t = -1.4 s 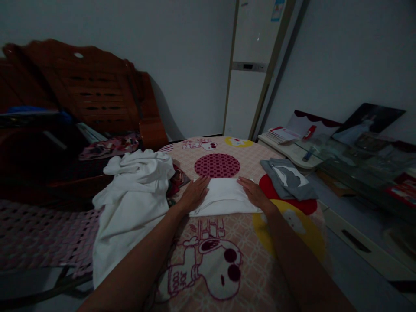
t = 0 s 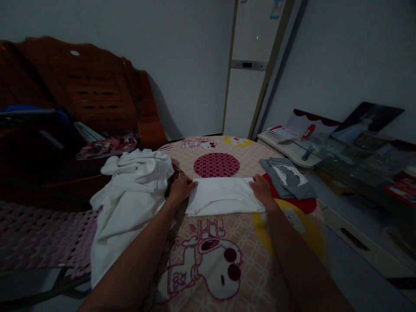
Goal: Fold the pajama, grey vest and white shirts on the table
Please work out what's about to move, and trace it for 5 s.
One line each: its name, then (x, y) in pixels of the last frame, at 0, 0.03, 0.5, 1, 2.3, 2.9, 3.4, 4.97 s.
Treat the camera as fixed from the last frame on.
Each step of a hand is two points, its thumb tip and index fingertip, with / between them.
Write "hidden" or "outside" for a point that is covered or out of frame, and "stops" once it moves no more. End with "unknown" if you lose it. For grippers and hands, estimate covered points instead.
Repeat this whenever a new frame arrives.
folded white shirt: (225, 196) (225, 196) (225, 195) (225, 195) (290, 173) (288, 177) stops
plain white T-shirt: (140, 165) (140, 165) (140, 165) (140, 165) (140, 165) (140, 165) (140, 165) (218, 177)
left hand: (195, 182)/(192, 186) (196, 183)/(192, 186) (195, 184)/(193, 184) (201, 186)/(193, 191) (280, 154)/(284, 143) (245, 179)/(247, 176) (185, 169)/(187, 159) (197, 181)/(205, 174)
right hand: (251, 182)/(250, 181) (250, 182)/(250, 181) (250, 180)/(250, 179) (251, 187)/(250, 186) (309, 187)/(310, 188) (282, 174)/(280, 177) (243, 185)/(243, 186) (260, 173)/(257, 173)

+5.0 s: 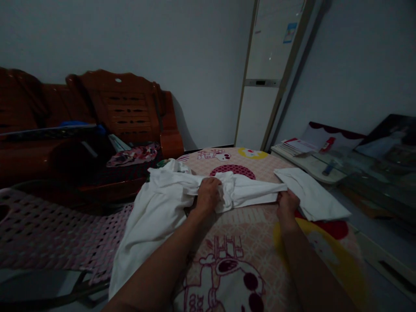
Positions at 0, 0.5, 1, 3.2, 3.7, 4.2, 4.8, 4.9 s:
plain white T-shirt: (234, 189) (236, 189) (234, 184) (242, 184) stops
left hand: (215, 192)/(222, 186) (235, 202)/(232, 199) unknown

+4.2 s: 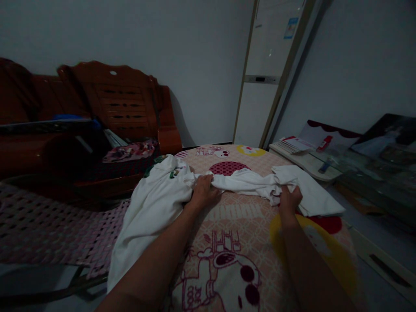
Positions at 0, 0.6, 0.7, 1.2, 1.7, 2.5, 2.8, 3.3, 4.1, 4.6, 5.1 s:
plain white T-shirt: (242, 182) (241, 181) (241, 182) (238, 178) (234, 208) (237, 178) (237, 178) (237, 179) (237, 179) (241, 182) (243, 182)
left hand: (216, 189)/(214, 177) (214, 190)/(212, 184) (213, 187)/(212, 182) (210, 172)/(211, 170) (201, 181)/(201, 181) (223, 190)/(229, 186) (230, 194)/(232, 197) (232, 194)/(228, 203) (231, 192)/(224, 199) (194, 167)/(195, 176) (190, 169)/(187, 176)
right hand: (281, 182)/(283, 183) (261, 188)/(266, 180) (263, 188)/(265, 181) (266, 187)/(266, 180) (277, 207)/(266, 196) (260, 188)/(256, 185) (251, 192)/(247, 193) (253, 193)/(254, 200) (254, 194)/(253, 200) (313, 184)/(304, 187) unknown

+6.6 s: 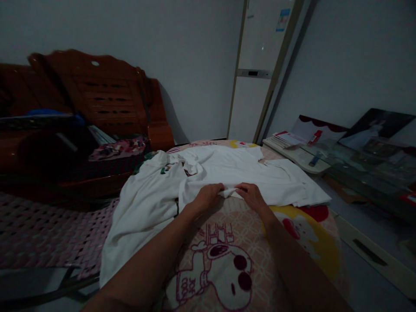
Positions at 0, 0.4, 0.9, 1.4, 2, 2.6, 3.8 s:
plain white T-shirt: (234, 172) (235, 172) (235, 171) (234, 171) (234, 171) (234, 173) (233, 189)
left hand: (219, 198)/(224, 193) (215, 191)/(221, 188) (220, 195)/(220, 191) (220, 195)/(221, 191) (223, 195)/(221, 193) (215, 196)/(211, 200) (201, 177)/(201, 181)
right hand: (237, 190)/(233, 190) (240, 191)/(237, 191) (241, 192)/(238, 192) (240, 192)/(237, 191) (237, 191)/(235, 193) (243, 194)/(239, 195) (234, 216)/(240, 219)

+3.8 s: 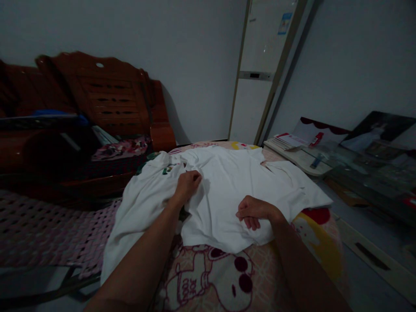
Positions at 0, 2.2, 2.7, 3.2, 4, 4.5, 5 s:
plain white T-shirt: (234, 191) (240, 193) (239, 194) (236, 194) (230, 195) (226, 199) (226, 199)
left hand: (202, 178)/(203, 182) (183, 170)/(184, 162) unknown
right hand: (235, 217)/(241, 221) (193, 245)/(186, 242) (193, 230)/(188, 233) (195, 230)/(202, 238) (196, 270)/(186, 269) (296, 177)/(296, 176) (293, 188)/(294, 186)

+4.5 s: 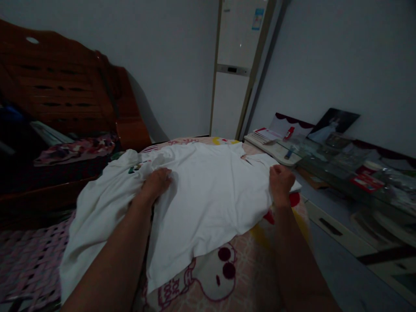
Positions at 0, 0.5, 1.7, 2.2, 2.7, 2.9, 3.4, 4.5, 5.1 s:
plain white T-shirt: (208, 195) (208, 195) (213, 195) (210, 188) (210, 190) (212, 190) (214, 190) (225, 194) (223, 194)
left hand: (170, 179)/(172, 174) (170, 180)/(171, 175) (180, 183)/(186, 181) (233, 248)/(235, 234) (234, 245)/(236, 246) (244, 247)/(248, 237) (242, 243)/(251, 221) (159, 174)/(160, 168) (155, 172)/(162, 171)
right hand: (272, 168)/(271, 167) (269, 179)/(270, 176) (253, 178)/(250, 179) (248, 186)/(247, 188) (251, 188)/(249, 189) (256, 187)/(254, 187) (281, 186)/(279, 185) (164, 272)/(156, 273) (141, 294)/(154, 285)

